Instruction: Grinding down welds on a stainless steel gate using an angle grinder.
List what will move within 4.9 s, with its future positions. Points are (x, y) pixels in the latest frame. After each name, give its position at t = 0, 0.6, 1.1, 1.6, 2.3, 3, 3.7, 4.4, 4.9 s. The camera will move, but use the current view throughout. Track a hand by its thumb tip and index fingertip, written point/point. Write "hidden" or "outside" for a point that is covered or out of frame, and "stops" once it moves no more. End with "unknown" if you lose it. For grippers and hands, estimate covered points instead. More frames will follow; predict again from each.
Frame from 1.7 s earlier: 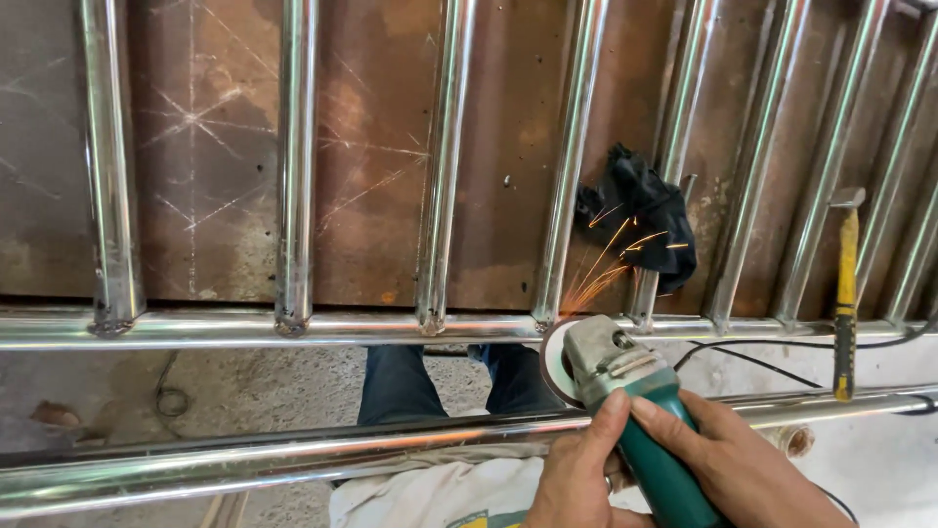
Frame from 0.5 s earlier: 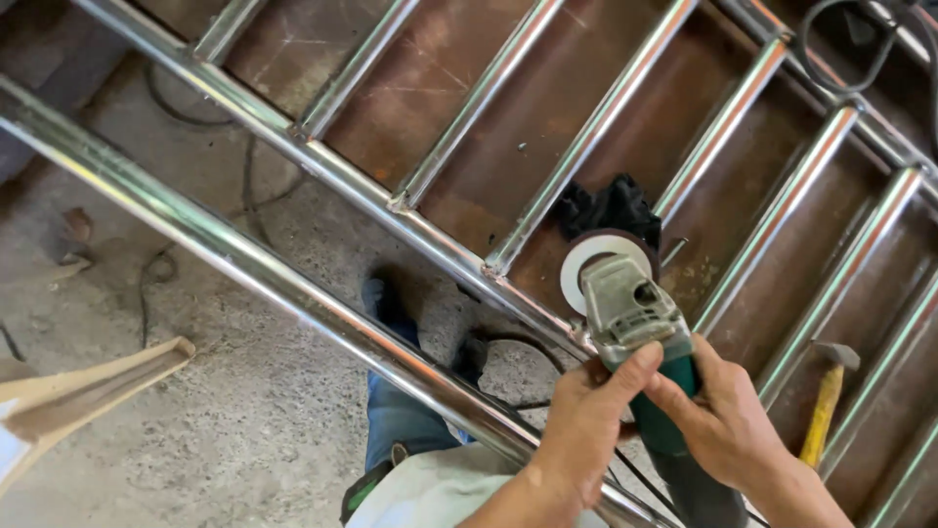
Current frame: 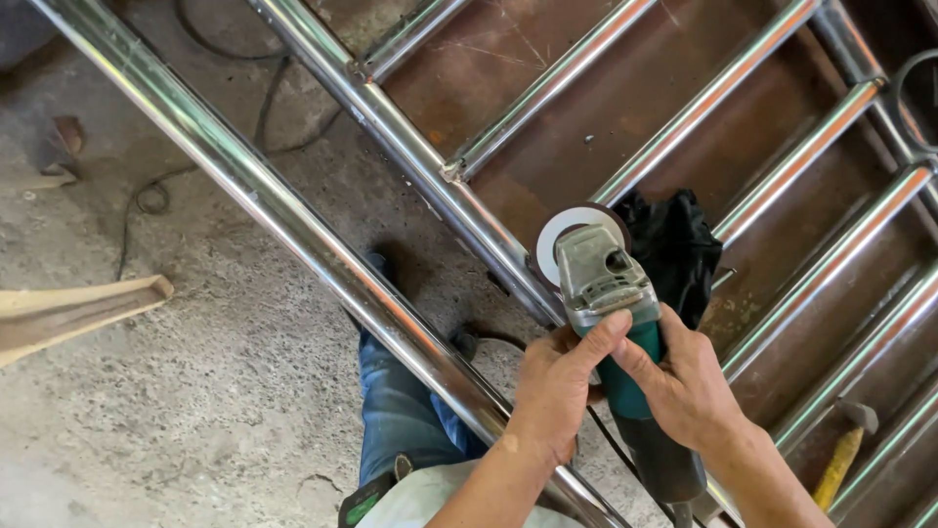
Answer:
teal angle grinder: (621, 337) (624, 328) (624, 329) (627, 327) (617, 329) (627, 330) (619, 321) (646, 330) (634, 321)
left hand: (613, 324)/(626, 331) (615, 328)/(625, 323) (611, 330)/(623, 322) (612, 340)/(625, 330) (602, 337)/(618, 328) (605, 312)/(631, 335) (590, 303)/(622, 327) (600, 310)/(640, 341) (580, 293)/(634, 334)
right hand: (613, 342)/(622, 327) (614, 344)/(624, 314) (616, 347)/(625, 312) (621, 354)/(640, 311) (612, 351)/(632, 311) (621, 339)/(642, 345) (615, 335)/(638, 334) (646, 345)/(668, 344) (627, 326)/(660, 343)

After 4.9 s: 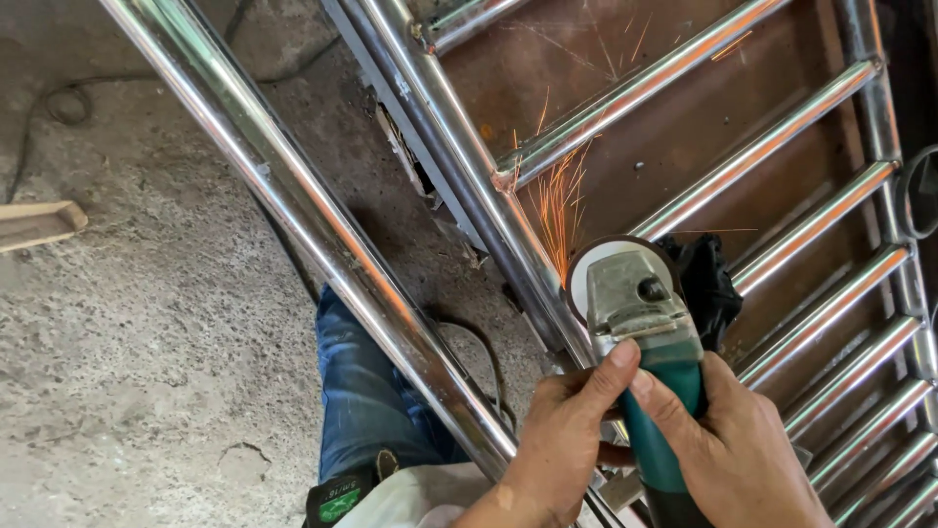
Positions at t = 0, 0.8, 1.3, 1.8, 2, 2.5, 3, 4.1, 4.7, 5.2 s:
teal angle grinder: (655, 373) (663, 363) (652, 364) (643, 356) (639, 351) (632, 360) (630, 354) (631, 352) (635, 348) (658, 356)
left hand: (622, 343)/(653, 386) (623, 343)/(652, 368) (625, 358)/(643, 377) (623, 349)/(636, 354) (626, 352)/(635, 353) (622, 376)/(623, 356) (622, 370)/(621, 355) (610, 339)/(625, 353) (605, 328)/(633, 363) (617, 336)/(651, 368)
right hand: (644, 375)/(666, 394) (655, 375)/(680, 381) (638, 378)/(657, 369) (630, 365)/(648, 358) (625, 362)/(644, 350) (617, 374)/(627, 333) (617, 373)/(626, 341) (618, 356)/(635, 351) (622, 358)/(658, 387) (647, 366)/(682, 393)

